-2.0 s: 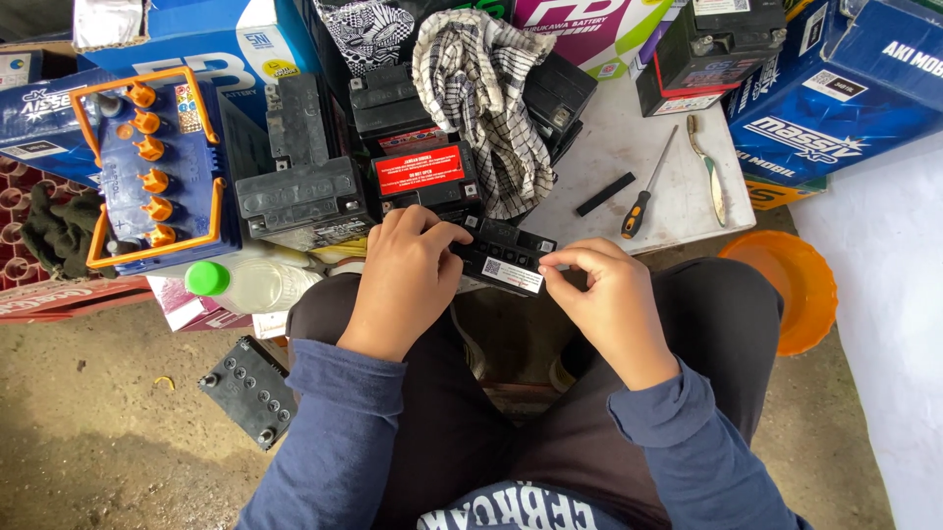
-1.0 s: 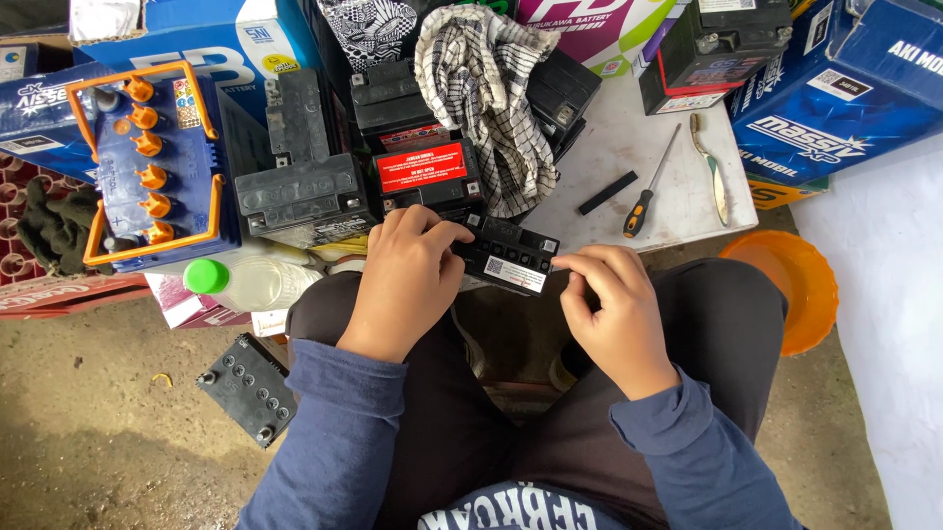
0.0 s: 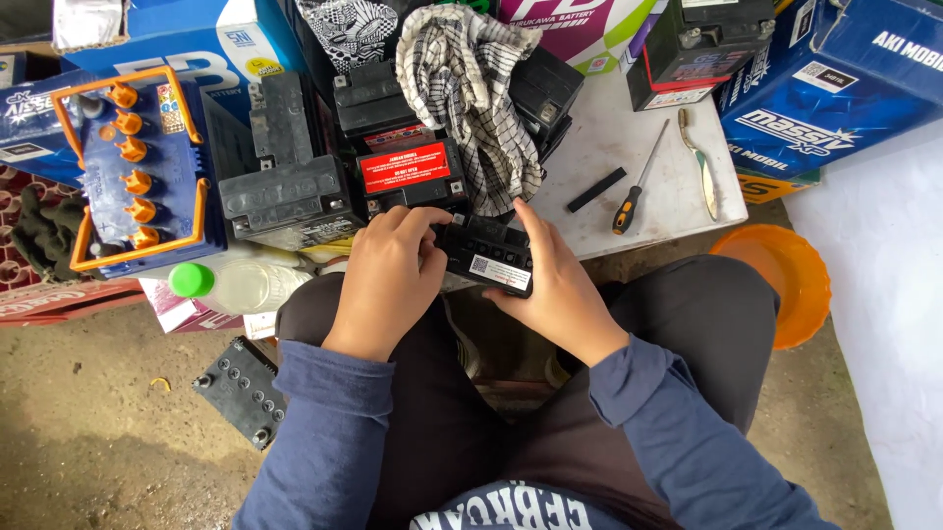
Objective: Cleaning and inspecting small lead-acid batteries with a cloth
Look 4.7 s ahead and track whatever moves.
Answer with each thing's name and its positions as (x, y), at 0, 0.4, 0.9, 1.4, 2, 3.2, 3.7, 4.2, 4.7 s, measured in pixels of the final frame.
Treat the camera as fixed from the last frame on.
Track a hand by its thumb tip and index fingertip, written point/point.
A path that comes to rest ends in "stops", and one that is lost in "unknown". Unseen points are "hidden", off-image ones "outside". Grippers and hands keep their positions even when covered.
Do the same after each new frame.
small black battery with white QR label: (491, 256) (504, 258) (655, 144) (633, 151) (495, 268) (500, 253) stops
black plastic battery cap strip: (597, 188) (597, 188) (597, 188) (597, 188) (597, 188) (579, 187) (572, 207) (550, 226) (510, 239)
left hand: (427, 248)/(449, 220) (429, 246)/(453, 210) (455, 248)/(483, 220) (465, 248)/(488, 224) (486, 294)/(510, 201) (491, 253)/(492, 183) (523, 251)/(526, 211) (503, 238)/(512, 222) (463, 232)/(480, 226)
right hand: (492, 293)/(519, 196) (505, 289)/(532, 221) (636, 162)/(710, 131) (615, 171)/(690, 129) (507, 297)/(539, 229) (585, 191)/(581, 192) (608, 194)/(609, 168) (553, 232)/(553, 217) (554, 251)/(541, 235)

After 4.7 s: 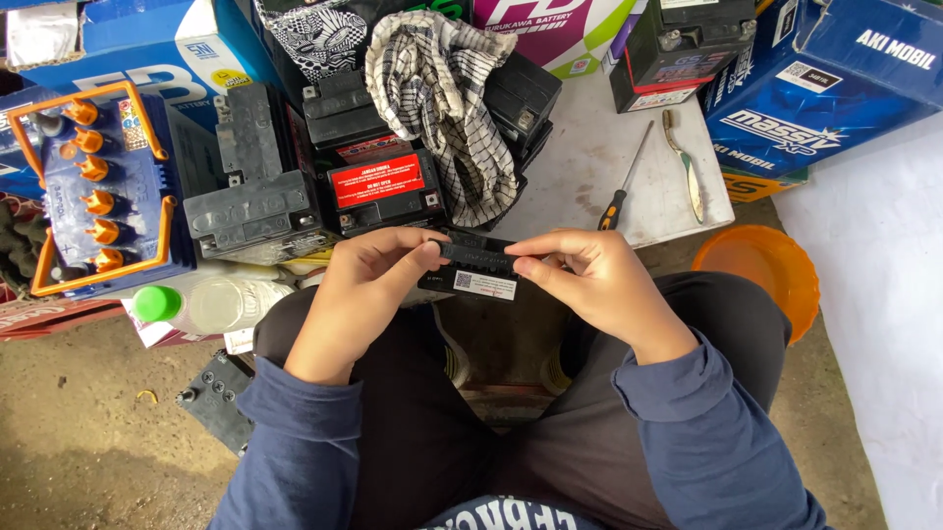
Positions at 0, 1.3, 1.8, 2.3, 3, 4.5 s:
black plastic battery cap strip: (479, 256) (405, 246) (389, 273) (395, 279) (401, 280) (393, 265)
black and white checkered cloth: (443, 109) (443, 109) (424, 110) (459, 255) (465, 246) (460, 127)
left hand: (428, 251)/(446, 244) (361, 225)/(372, 221) (371, 244)/(378, 232) (386, 246)/(397, 233) (399, 253)/(409, 237) (377, 230)/(382, 213)
right hand: (523, 268)/(509, 251) (484, 216)/(489, 183) (425, 95)/(408, 74) (459, 260)/(435, 240) (459, 299)/(440, 256) (488, 213)/(465, 215)

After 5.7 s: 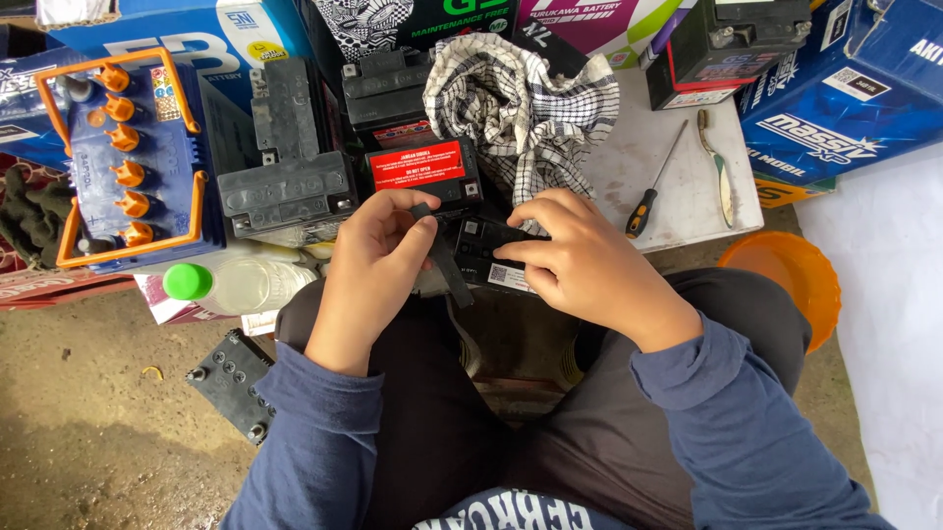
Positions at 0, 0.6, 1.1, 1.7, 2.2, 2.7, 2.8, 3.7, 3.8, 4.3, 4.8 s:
small black battery with white QR label: (491, 255) (491, 255) (491, 255) (491, 255) (491, 255) (491, 255) (491, 255) (512, 265) (514, 264) (512, 262) (511, 255)
black plastic battery cap strip: (445, 261) (447, 262) (450, 262) (471, 297) (506, 258) (502, 255) (503, 255) (508, 261) (509, 260) (507, 259) (507, 252)
left hand: (428, 224)/(436, 204) (430, 225)/(439, 204) (431, 224)/(440, 204) (488, 265)/(487, 194) (464, 254)/(473, 215) (459, 257)/(461, 222) (458, 255)/(461, 221) (466, 252)/(458, 243) (466, 252)/(460, 243) (464, 252)/(454, 241) (479, 244)/(459, 215)
right hand: (532, 256)/(512, 260) (535, 264)/(499, 262) (533, 259)/(501, 260) (509, 256)/(496, 217) (557, 248)/(556, 233) (549, 272)/(551, 259) (548, 272)/(551, 259) (551, 269)/(561, 250) (550, 270)/(562, 251) (546, 271)/(561, 248) (535, 253)/(552, 233)

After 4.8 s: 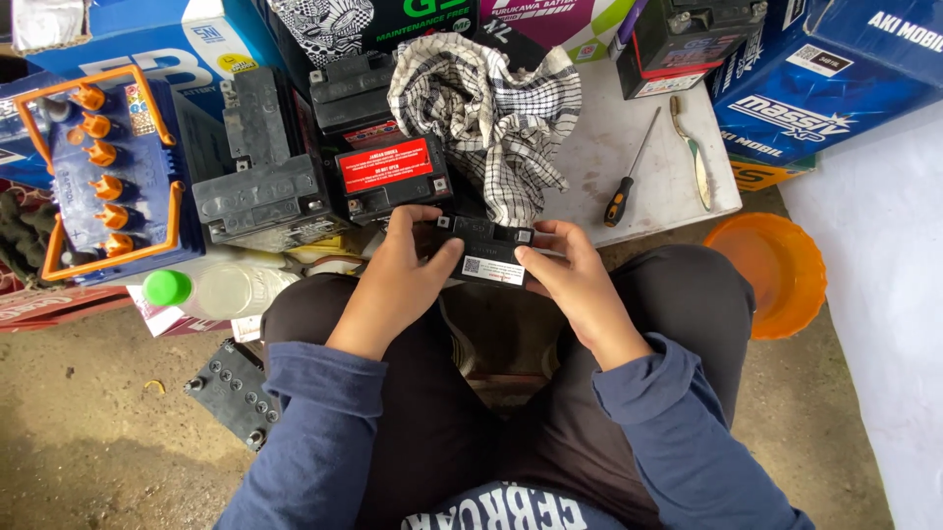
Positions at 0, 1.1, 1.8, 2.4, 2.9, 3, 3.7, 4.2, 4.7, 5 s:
left hand: (457, 242)/(438, 214) (455, 226)/(439, 216) (443, 238)/(430, 221) (447, 236)/(427, 219) (463, 237)/(437, 214) (464, 238)/(439, 215) (457, 237)/(443, 213) (446, 231)/(439, 213) (486, 243)/(433, 212) (461, 236)/(433, 215)
right hand: (515, 248)/(534, 228) (503, 250)/(529, 229) (491, 247)/(534, 220) (468, 246)/(536, 222) (478, 248)/(542, 224) (482, 247)/(542, 224) (502, 254)/(519, 226) (503, 252)/(527, 226) (489, 249)/(523, 222) (489, 251)/(526, 224)

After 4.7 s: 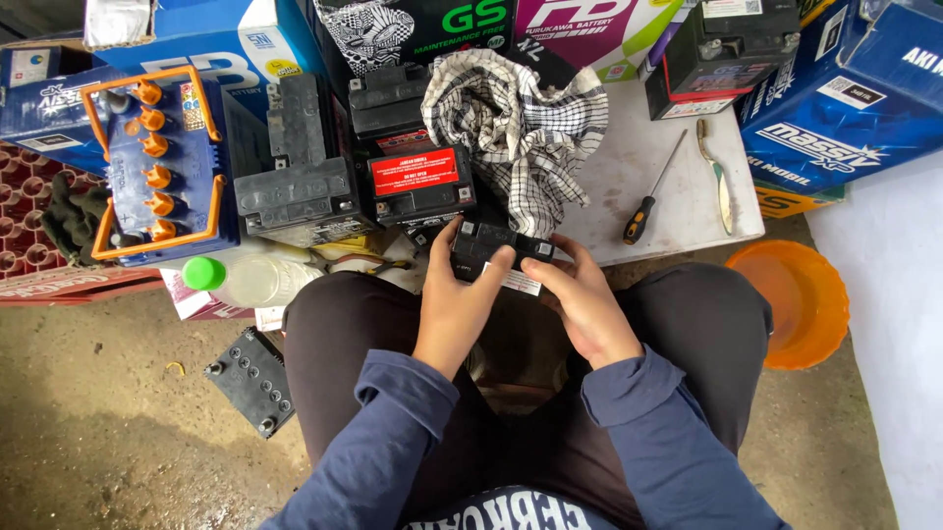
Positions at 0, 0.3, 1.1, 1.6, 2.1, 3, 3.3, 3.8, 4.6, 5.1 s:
left hand: (512, 253)/(461, 219) (488, 244)/(462, 222) (457, 246)/(459, 223) (499, 253)/(457, 221) (476, 243)/(462, 220) (462, 240)/(459, 222) (461, 239)/(459, 219) (454, 241)/(461, 219) (461, 241)/(460, 222) (462, 245)/(461, 224)

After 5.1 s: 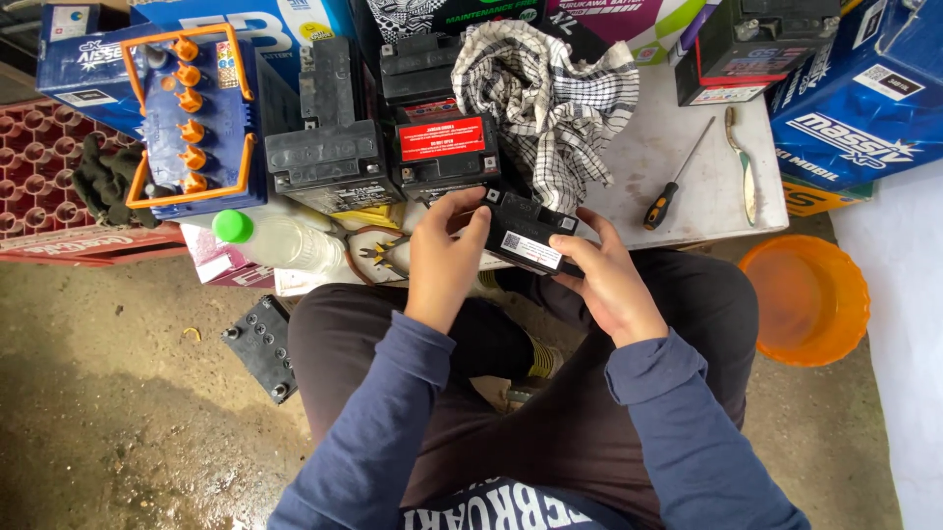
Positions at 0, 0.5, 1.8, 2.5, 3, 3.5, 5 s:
left hand: (484, 214)/(484, 193) (498, 245)/(502, 214) (490, 244)/(497, 221) (492, 230)/(497, 220) (496, 239)/(500, 225) (495, 240)/(501, 217) (522, 251)/(519, 213)
right hand: (546, 237)/(575, 209) (551, 239)/(578, 209) (602, 286)/(550, 244) (595, 283)/(545, 234) (575, 275)/(529, 225) (604, 288)/(555, 237) (566, 240)/(588, 211)

